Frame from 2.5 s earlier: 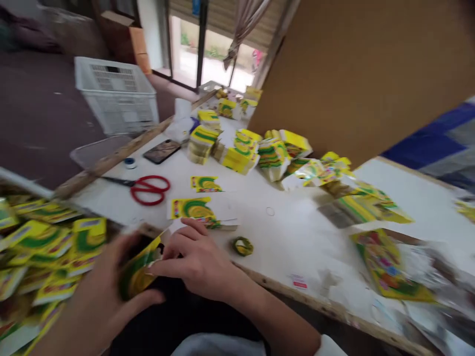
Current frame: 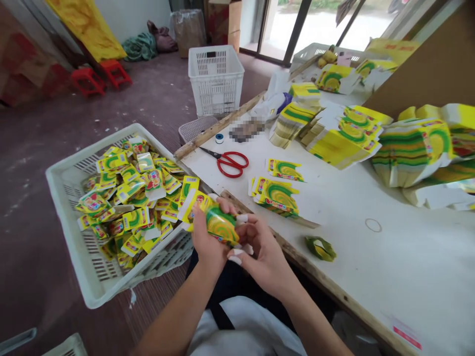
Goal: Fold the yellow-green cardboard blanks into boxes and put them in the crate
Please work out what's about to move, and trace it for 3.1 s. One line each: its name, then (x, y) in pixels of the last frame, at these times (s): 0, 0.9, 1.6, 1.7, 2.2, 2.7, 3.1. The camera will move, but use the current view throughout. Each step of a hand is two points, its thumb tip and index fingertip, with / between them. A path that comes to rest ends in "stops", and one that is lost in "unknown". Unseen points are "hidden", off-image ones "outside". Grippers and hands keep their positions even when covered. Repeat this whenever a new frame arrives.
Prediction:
yellow-green cardboard box: (214, 219) (240, 229) (250, 235) (240, 237) (236, 230) (198, 220) hidden
left hand: (200, 205)/(223, 207) (253, 249)/(243, 221) (247, 251)/(249, 220) (249, 250)/(251, 223) (235, 248)/(234, 220) (192, 234)/(192, 207) (175, 207)/(166, 187)
right hand: (229, 248)/(235, 224) (257, 232)/(250, 216) (245, 231)/(240, 201) (241, 238)/(231, 210) (249, 239)/(229, 225) (207, 234)/(211, 199) (188, 213)/(189, 194)

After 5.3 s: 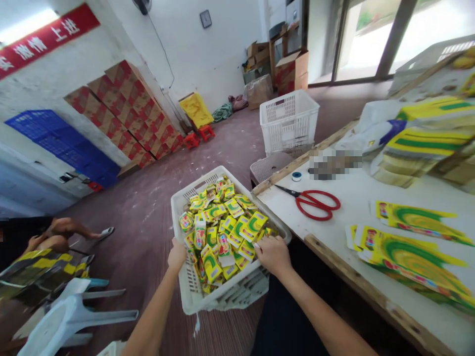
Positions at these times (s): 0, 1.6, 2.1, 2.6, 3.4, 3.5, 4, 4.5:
yellow-green cardboard box: (412, 257) hidden hidden (330, 265) (341, 300) (342, 303) (341, 310) (353, 309)

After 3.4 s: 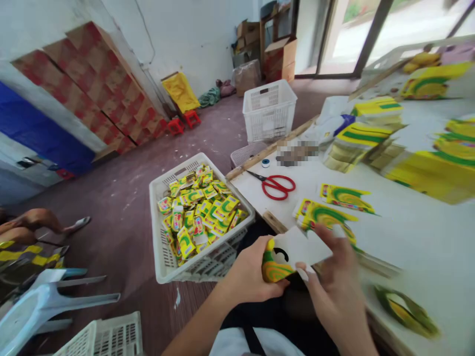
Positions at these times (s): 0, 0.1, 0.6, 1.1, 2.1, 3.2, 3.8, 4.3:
yellow-green cardboard box: (328, 218) (328, 218) (328, 218) (328, 218) (325, 218) (272, 249) (275, 267) (289, 266)
left hand: (286, 283)/(279, 241) (285, 286)/(279, 241) (289, 296)/(287, 252) (286, 290)/(291, 244) (231, 224)/(213, 204) (257, 246)/(261, 234) (279, 348)/(277, 244) (292, 291)/(284, 246)
right hand: (297, 259)/(313, 227) (296, 255)/(293, 228) (291, 287)/(270, 261) (303, 287)/(286, 272) (348, 236)/(345, 218) (282, 263)/(277, 249) (303, 260)/(283, 254) unknown

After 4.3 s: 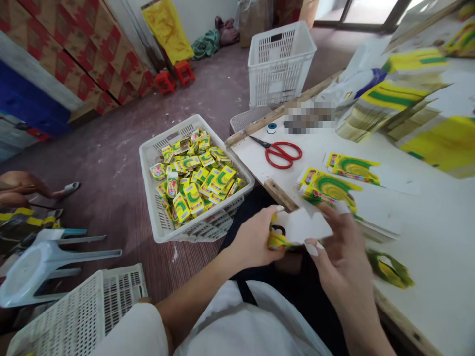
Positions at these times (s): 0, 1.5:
left hand: (286, 250)/(284, 211) (278, 245)/(278, 221)

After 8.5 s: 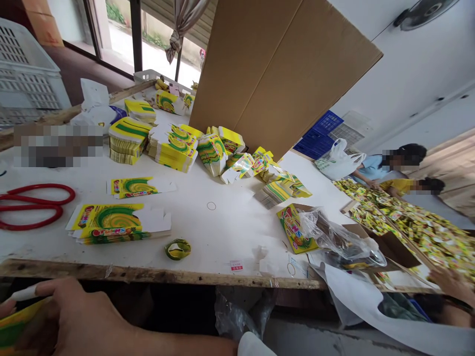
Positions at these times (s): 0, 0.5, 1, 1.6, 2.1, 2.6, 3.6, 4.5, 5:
yellow-green cardboard box: hidden hidden outside (62, 327) (36, 348) (53, 328) hidden hidden hidden
yellow-green cardboard box: (115, 218) (115, 218) (115, 218) (115, 218) (115, 218) (115, 218) (113, 226) outside (41, 311)

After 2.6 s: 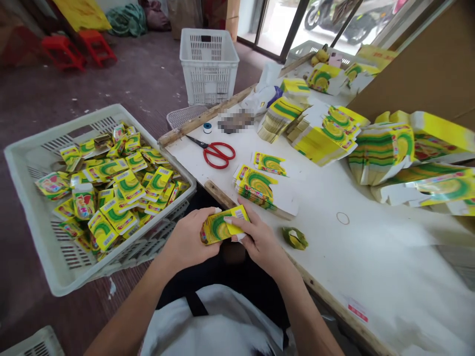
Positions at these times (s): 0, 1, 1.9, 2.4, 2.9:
yellow-green cardboard box: (224, 224) (153, 178) hidden hidden hidden
yellow-green cardboard box: (259, 184) (258, 183) (186, 212) (226, 212) (237, 235)
left hand: (214, 237)/(220, 213) (176, 198)/(161, 185) (169, 196)/(195, 203) (194, 212)/(191, 187) (234, 250)/(231, 213)
right hand: (239, 232)/(223, 220) (258, 204)/(267, 184) (196, 250)/(206, 218) (254, 220)/(238, 216) (235, 224)/(236, 199)

